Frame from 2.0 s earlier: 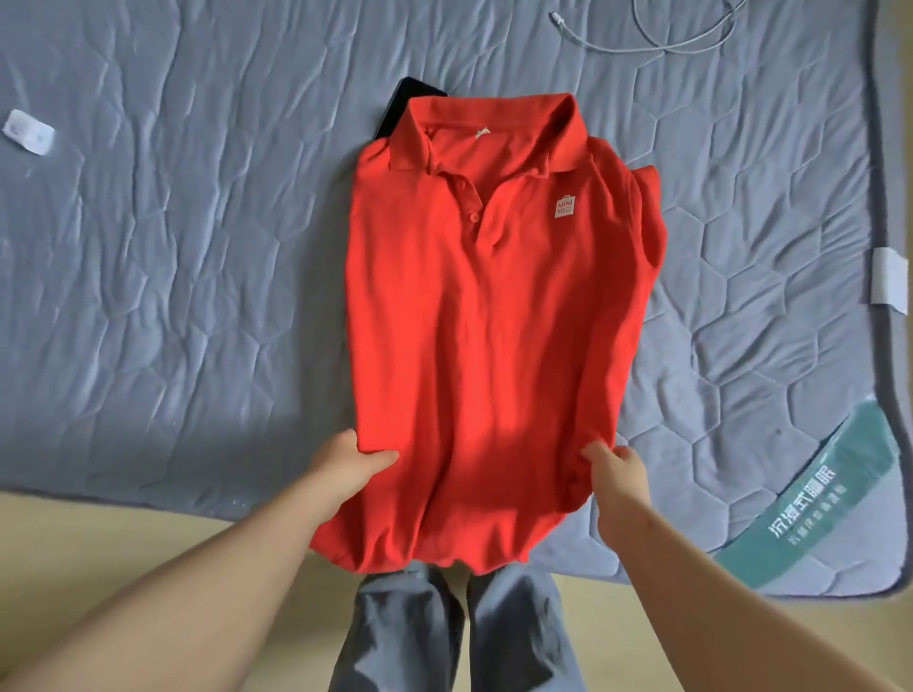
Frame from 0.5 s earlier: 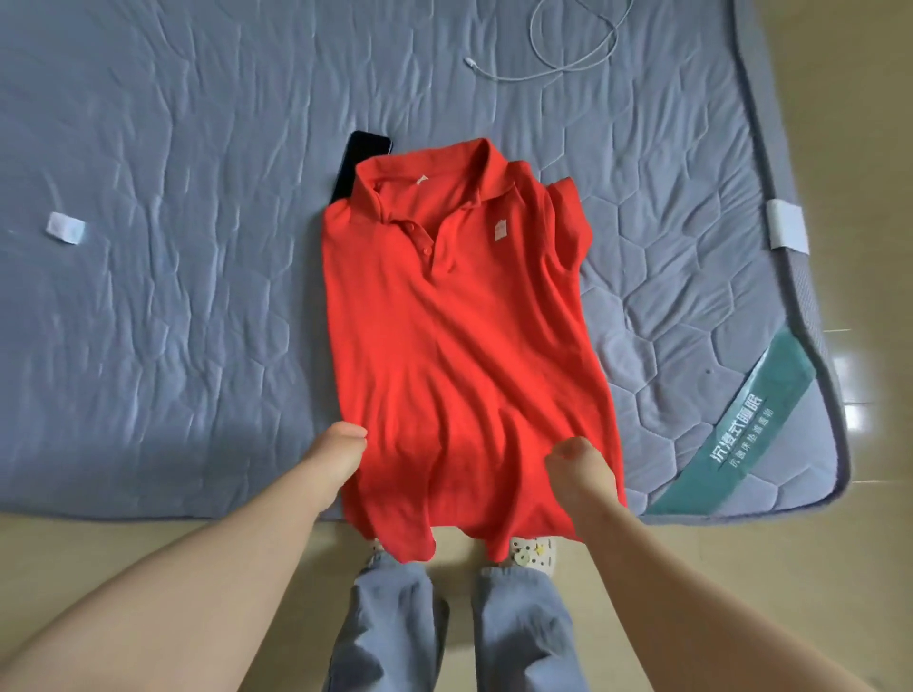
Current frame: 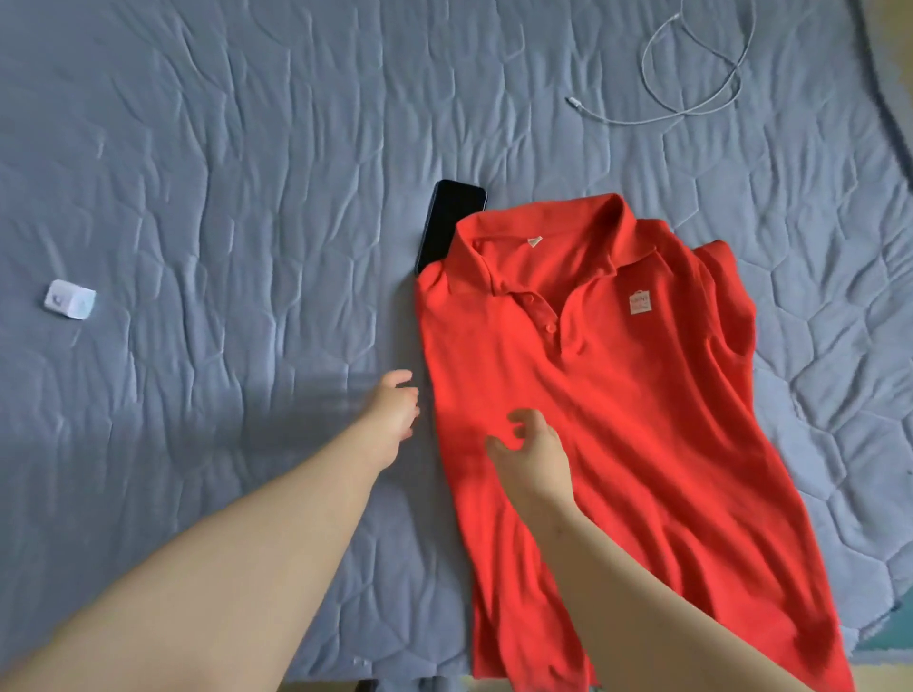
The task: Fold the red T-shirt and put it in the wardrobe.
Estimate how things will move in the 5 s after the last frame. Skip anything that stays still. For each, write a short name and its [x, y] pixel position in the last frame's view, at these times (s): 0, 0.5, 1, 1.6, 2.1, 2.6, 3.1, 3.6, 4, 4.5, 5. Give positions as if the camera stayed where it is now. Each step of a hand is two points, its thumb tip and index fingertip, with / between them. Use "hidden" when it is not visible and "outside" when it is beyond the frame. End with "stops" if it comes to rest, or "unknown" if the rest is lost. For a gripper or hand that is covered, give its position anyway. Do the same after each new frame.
red polo T-shirt: [613, 428] [605, 397] [594, 393] [579, 413] [572, 419] [559, 418] [557, 413] [564, 420] [575, 430] [582, 442] [583, 439]
left hand: [408, 394]/[418, 371] [422, 321]/[429, 305] [430, 301]/[422, 285] [340, 352]/[308, 342] [322, 371]/[338, 381] [317, 362]/[328, 383] [315, 374]/[330, 382] [338, 405]/[340, 418] [484, 565]/[472, 560] [479, 613]/[440, 610] [502, 659]/[486, 660]
right hand: [491, 436]/[509, 411] [532, 342]/[520, 335] [514, 333]/[507, 338] [462, 387]/[470, 384] [456, 428]/[462, 423] [453, 435]/[455, 435] [439, 438]/[438, 439] [443, 458]/[446, 455] [518, 556]/[519, 552] [659, 633]/[658, 633] [779, 659]/[780, 655]

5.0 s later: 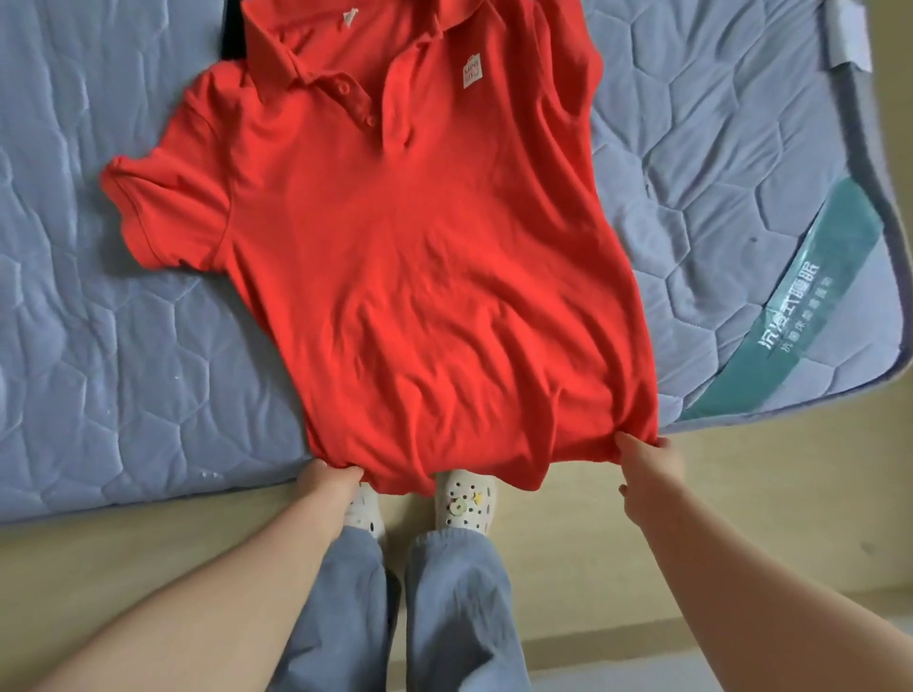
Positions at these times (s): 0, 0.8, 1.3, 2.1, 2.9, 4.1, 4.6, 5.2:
red polo T-shirt: [435, 250] [445, 281] [441, 253] [437, 242] [437, 269] [407, 232] [381, 212] [441, 220]
left hand: [359, 469]/[349, 474] [320, 505]/[308, 503] [279, 531]/[302, 540] [325, 423]/[321, 433] [316, 516]/[307, 524] [187, 254]/[186, 262] [158, 199]/[152, 201] [357, 23]/[348, 6]
right hand: [622, 437]/[629, 438] [659, 454]/[659, 441] [678, 482]/[669, 464] [667, 465]/[663, 451] [683, 481]/[674, 477] [363, 376]/[349, 375] [269, 319]/[292, 298] [471, 362]/[463, 356]

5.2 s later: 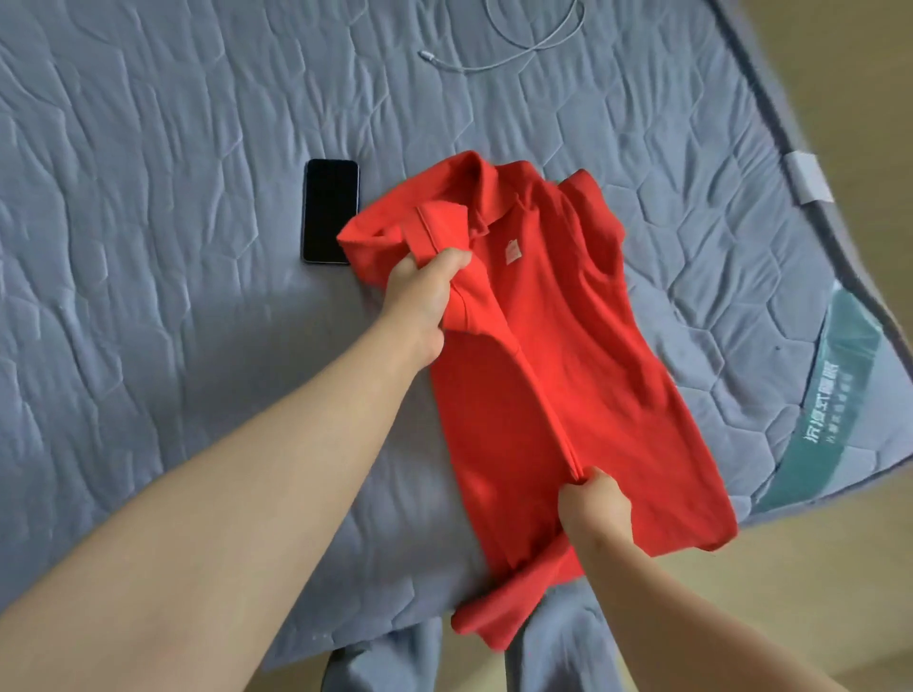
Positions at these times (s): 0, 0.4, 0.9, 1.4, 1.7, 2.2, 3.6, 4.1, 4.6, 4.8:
red polo T-shirt: [542, 385] [593, 365] [590, 348] [608, 348] [602, 372] [579, 366] [598, 387] [631, 458] [656, 531] [614, 411]
left hand: [469, 258]/[466, 252] [615, 209]/[586, 217] [579, 204]/[538, 168] [593, 181]/[556, 132] [632, 278]/[605, 246] [544, 461]/[515, 481] [595, 555]/[580, 542] [593, 602]/[574, 577] [557, 617]/[551, 608] [511, 408]/[523, 401]
right hand: [576, 495]/[565, 488] [683, 406]/[677, 405] [597, 229]/[608, 232] [679, 227]/[684, 217] [664, 338]/[672, 344] [667, 468]/[678, 454] [703, 531]/[700, 529] [727, 568]/[726, 559] [746, 633]/[752, 627] [674, 426]/[654, 407]

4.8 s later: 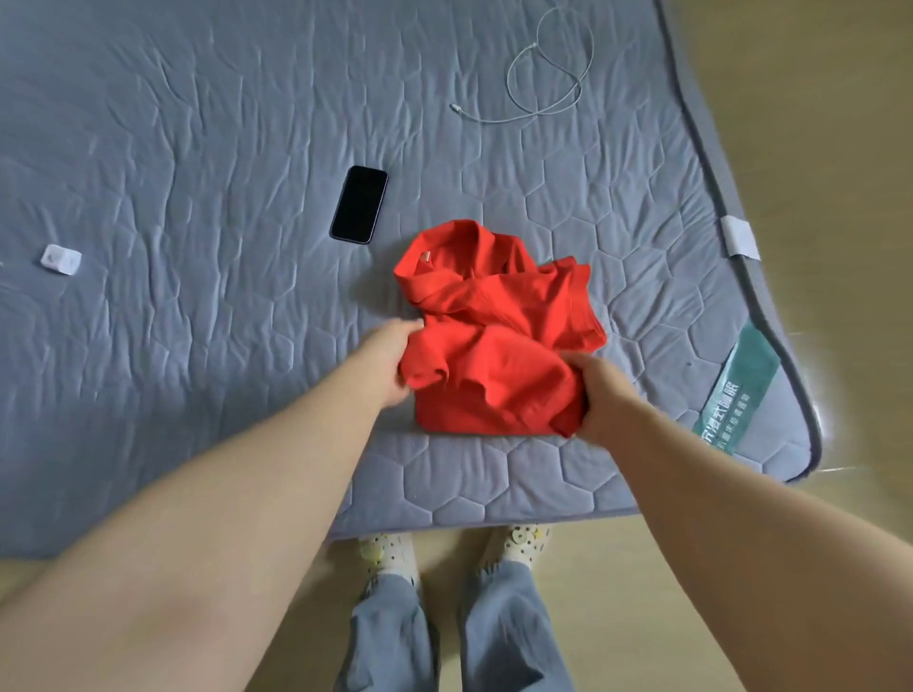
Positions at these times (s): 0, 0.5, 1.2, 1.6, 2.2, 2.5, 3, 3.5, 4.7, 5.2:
red polo T-shirt: [496, 342] [499, 300] [494, 303] [501, 277] [488, 259] [489, 281] [486, 289] [494, 291] [325, 222] [386, 345]
left hand: [425, 325]/[436, 324] [439, 267]/[420, 266] [442, 255]/[437, 254] [471, 261]/[468, 230] [419, 170]/[404, 192] [455, 283]/[429, 285] [469, 282]/[450, 286] [476, 275]/[490, 275] [273, 213]/[274, 211] [340, 345]/[333, 354]
right hand: [535, 359]/[534, 355] [553, 272]/[560, 279] [520, 244]/[556, 226] [545, 221]/[549, 191] [534, 174]/[544, 172] [523, 298]/[550, 288] [512, 301]/[561, 289] [541, 262]/[546, 284] [386, 193]/[395, 197] [425, 350]/[436, 347]

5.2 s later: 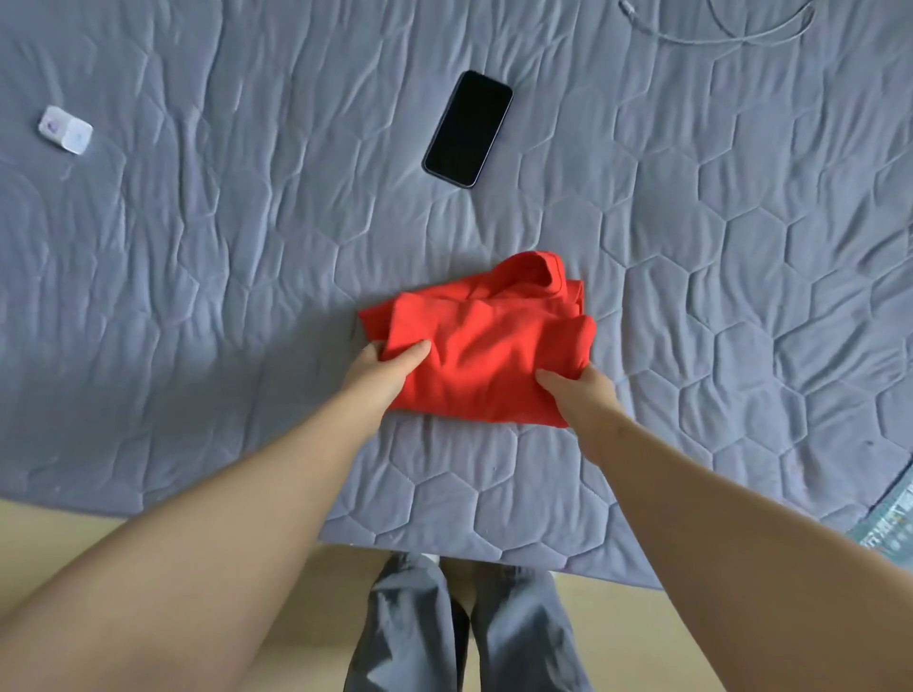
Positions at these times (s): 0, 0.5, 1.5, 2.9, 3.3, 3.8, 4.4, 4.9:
red polo T-shirt: [485, 350] [468, 311] [273, 210] hidden hidden hidden hidden hidden
left hand: [426, 339]/[409, 342] [381, 299]/[363, 300] [0, 117]/[78, 161] unknown
right hand: [537, 368]/[546, 361] [548, 276]/[555, 275] outside/[410, 99] unknown

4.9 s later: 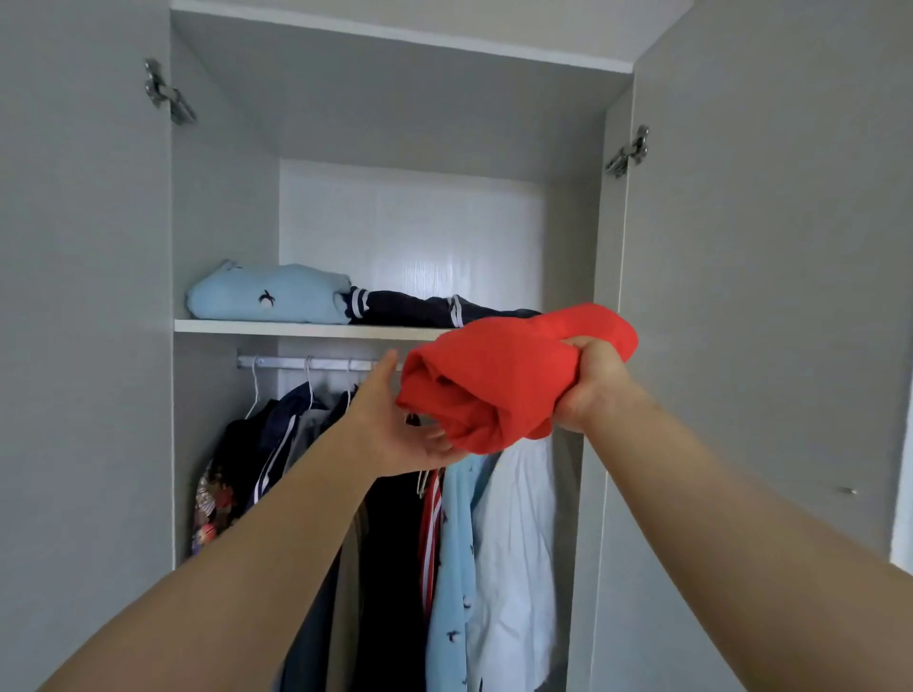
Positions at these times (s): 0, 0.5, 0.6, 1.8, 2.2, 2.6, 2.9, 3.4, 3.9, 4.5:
red polo T-shirt: [506, 374] [477, 277] [474, 270] [443, 287] stops
left hand: [408, 344]/[456, 382] [438, 277]/[429, 280] [433, 271]/[427, 269] [397, 265]/[393, 240] [426, 283]/[423, 296] [424, 278]/[420, 288] [413, 267]/[411, 249] [425, 284]/[433, 288] [405, 362]/[413, 353] [158, 554]/[191, 536]
right hand: [545, 349]/[538, 339] [492, 258]/[492, 263] [495, 248]/[495, 257] [486, 282]/[494, 281] [455, 289]/[455, 303] [459, 285]/[464, 291] [467, 285]/[468, 285] [485, 298]/[481, 305] [480, 374]/[473, 385] [314, 574]/[308, 562]

